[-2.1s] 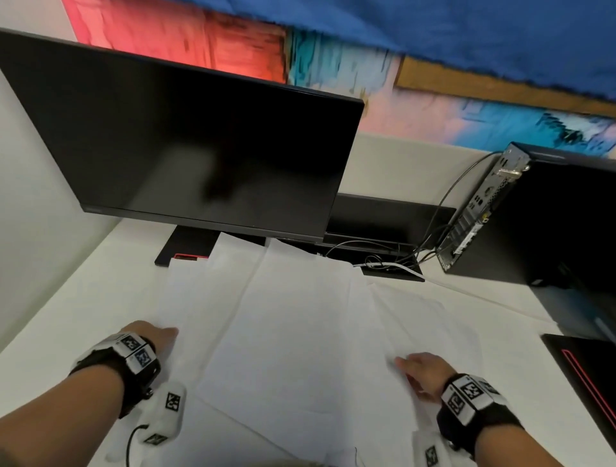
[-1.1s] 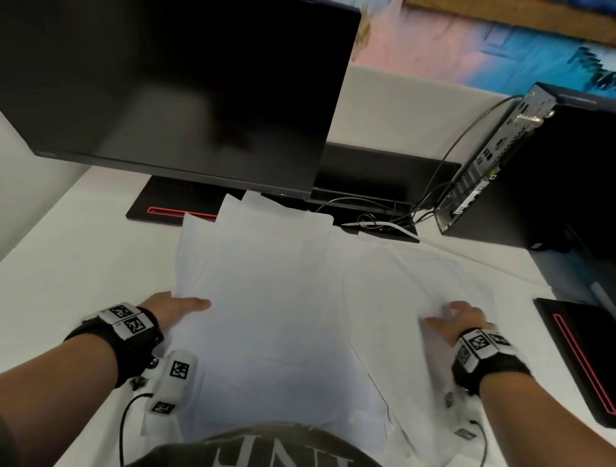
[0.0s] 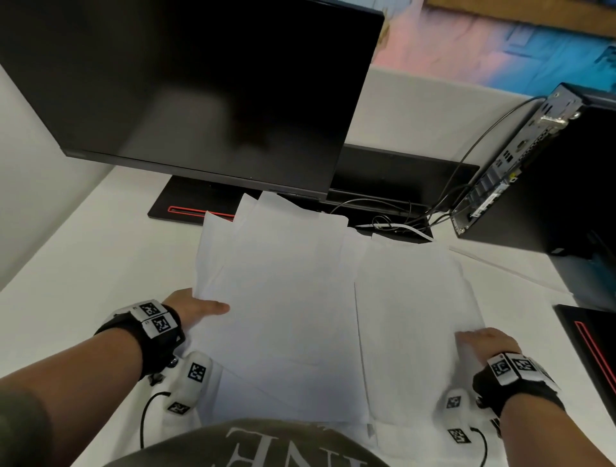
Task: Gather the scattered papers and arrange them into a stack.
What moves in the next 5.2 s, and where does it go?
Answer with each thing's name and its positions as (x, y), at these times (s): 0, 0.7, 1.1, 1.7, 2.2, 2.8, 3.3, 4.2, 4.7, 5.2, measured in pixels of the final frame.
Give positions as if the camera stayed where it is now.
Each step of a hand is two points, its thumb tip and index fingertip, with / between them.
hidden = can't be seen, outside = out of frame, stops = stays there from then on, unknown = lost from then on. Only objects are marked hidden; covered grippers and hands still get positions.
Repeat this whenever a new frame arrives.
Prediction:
stack of white papers: (322, 323) (337, 305) (358, 282) (296, 318) (313, 320) (310, 320) (317, 320) (344, 309) (331, 312) (318, 315)
left hand: (228, 308)/(215, 300) (233, 305)/(201, 296) (232, 295)/(201, 297) (226, 308)/(217, 299) (229, 305)/(224, 296) (232, 306)/(221, 297) (224, 311)/(218, 300) (226, 310)/(216, 300) unknown

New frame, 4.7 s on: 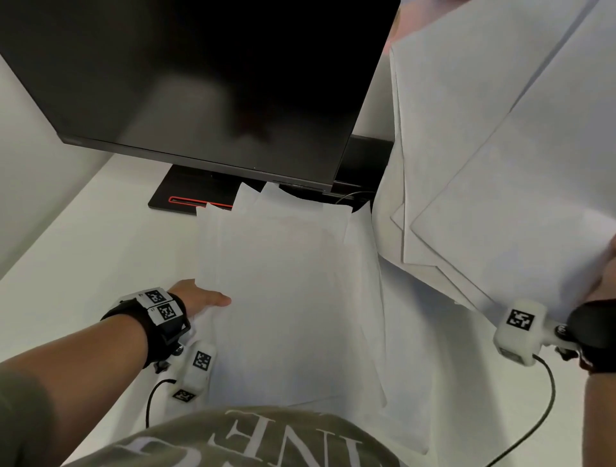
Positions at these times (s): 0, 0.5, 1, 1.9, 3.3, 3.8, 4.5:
stack of white papers: (335, 304) (321, 307) (308, 310) (296, 308) (315, 311) (308, 301) (318, 303)

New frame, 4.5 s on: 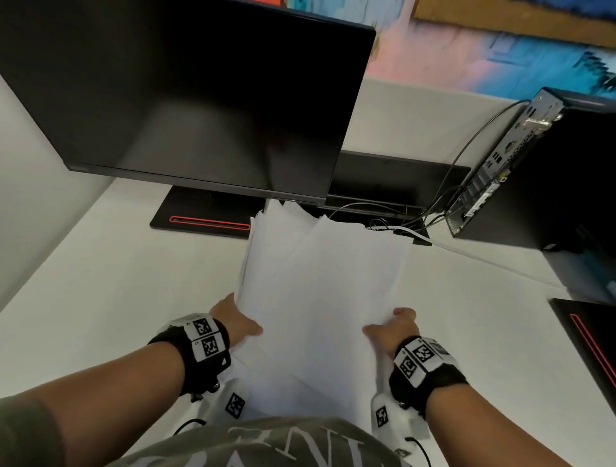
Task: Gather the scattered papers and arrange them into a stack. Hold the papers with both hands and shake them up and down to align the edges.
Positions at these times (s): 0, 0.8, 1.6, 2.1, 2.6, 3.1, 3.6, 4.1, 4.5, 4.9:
stack of white papers: (318, 313) (393, 235) (350, 247) (366, 221) (370, 221) (362, 245) (360, 249) (360, 243) (377, 254) (375, 208)
left hand: (267, 328)/(250, 305) (296, 295)/(304, 261) (282, 262)/(272, 246) (280, 264)/(266, 246) (291, 266)/(281, 231) (288, 261)/(278, 228) (281, 260)/(280, 216) (278, 244)/(274, 199) (277, 276)/(300, 233) (305, 227)/(312, 197)
right hand: (363, 326)/(393, 315) (440, 305)/(441, 310) (397, 275)/(415, 263) (401, 291)/(421, 281) (395, 286)/(417, 270) (415, 297)/(418, 266) (425, 284)/(434, 249) (429, 275)/(440, 237) (445, 275)/(452, 233) (428, 242)/(453, 220)

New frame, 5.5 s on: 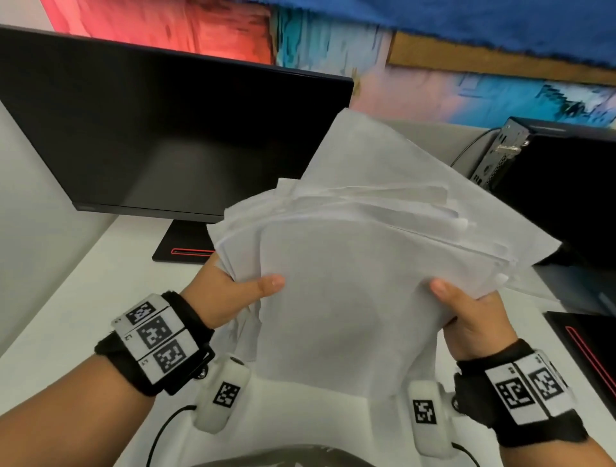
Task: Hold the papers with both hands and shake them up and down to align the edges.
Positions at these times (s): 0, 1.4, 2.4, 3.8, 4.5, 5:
stack of white papers: (356, 274) (342, 271) (332, 281) (325, 288) (330, 263) (331, 255)
left hand: (289, 284)/(287, 242) (261, 301)/(262, 245) (267, 286)/(276, 244) (266, 271)/(272, 234) (288, 218)/(249, 138) (247, 149)/(256, 156)
right hand: (418, 280)/(428, 245) (455, 189)/(453, 180) (414, 220)/(413, 200) (375, 298)/(382, 263) (389, 262)/(401, 247) (393, 252)/(405, 231)

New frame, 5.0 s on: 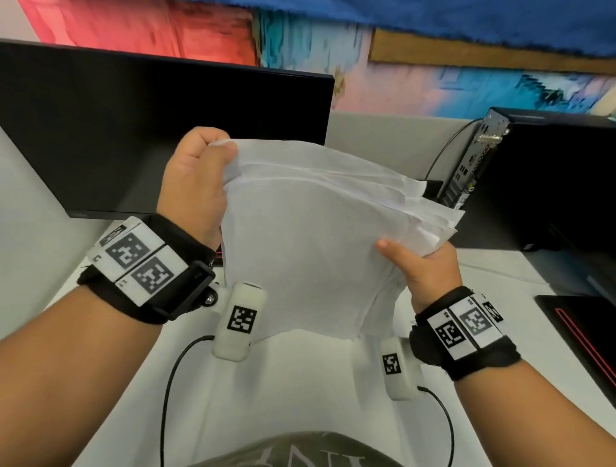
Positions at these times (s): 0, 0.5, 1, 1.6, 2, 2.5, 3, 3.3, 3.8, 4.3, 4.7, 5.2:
stack of white papers: (318, 246) (325, 250) (325, 256) (311, 248) (316, 261) (323, 260) (327, 265) (324, 263) (321, 265) (326, 271) (326, 268) (322, 276)
left hand: (231, 147)/(239, 152) (253, 182)/(258, 158) (252, 150)/(277, 151) (252, 243)/(248, 204) (252, 227)/(255, 183) (252, 161)/(262, 159) (268, 223)/(256, 181) (263, 219)/(249, 194) (266, 228)/(268, 188) (253, 227)/(232, 193) (247, 233)/(259, 196) (249, 246)/(247, 220)
right hand: (378, 240)/(389, 219) (390, 238)/(402, 212) (392, 248)/(395, 227) (376, 235)/(381, 216) (386, 230)/(402, 202) (395, 193)/(401, 191) (395, 248)/(418, 201) (390, 245)/(396, 229) (397, 203)/(393, 194) (416, 236)/(433, 206) (397, 246)/(397, 220) (406, 227)/(405, 214)

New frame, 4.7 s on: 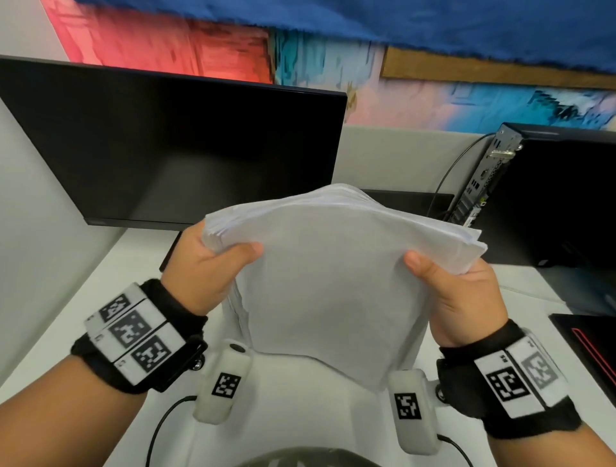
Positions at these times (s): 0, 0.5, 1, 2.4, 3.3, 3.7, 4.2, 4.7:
stack of white papers: (337, 284) (332, 293) (330, 289) (325, 294) (327, 293) (324, 294) (330, 294) (349, 316)
left hand: (259, 248)/(272, 211) (261, 261)/(260, 237) (267, 262)/(263, 213) (264, 254)/(265, 241) (267, 251)/(269, 239) (270, 248)/(273, 235) (302, 241)/(308, 231) (291, 303)/(285, 297)
right hand: (409, 264)/(409, 238) (417, 245)/(417, 233) (412, 250)/(415, 236) (416, 254)/(410, 232) (437, 237)/(407, 236) (426, 227)/(409, 218) (361, 286)/(376, 216) (450, 255)/(431, 254)

